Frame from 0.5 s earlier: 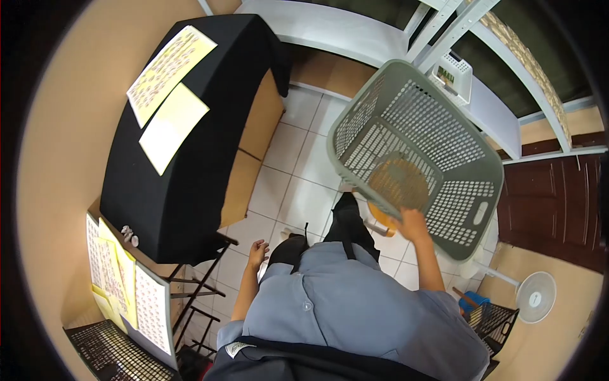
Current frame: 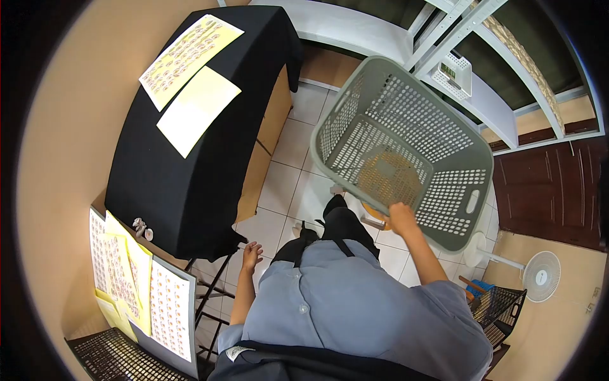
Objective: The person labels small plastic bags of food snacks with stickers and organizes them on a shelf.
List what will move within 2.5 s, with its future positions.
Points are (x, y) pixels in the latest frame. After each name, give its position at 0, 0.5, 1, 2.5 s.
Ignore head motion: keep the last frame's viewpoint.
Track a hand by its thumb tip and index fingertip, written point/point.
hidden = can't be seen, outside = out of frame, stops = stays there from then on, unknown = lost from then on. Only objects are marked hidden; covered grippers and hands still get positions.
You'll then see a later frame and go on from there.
gray-green plastic laundry basket: (400, 155) (369, 161) (368, 167) hidden
black plastic basket of snack bags: (119, 361) (119, 361) (119, 361) outside
left hand: (258, 245)/(256, 242) (262, 254)/(260, 252) (270, 261)/(268, 258) outside
right hand: (381, 216)/(392, 212) (334, 222)/(346, 214) (345, 232)/(360, 224) unknown

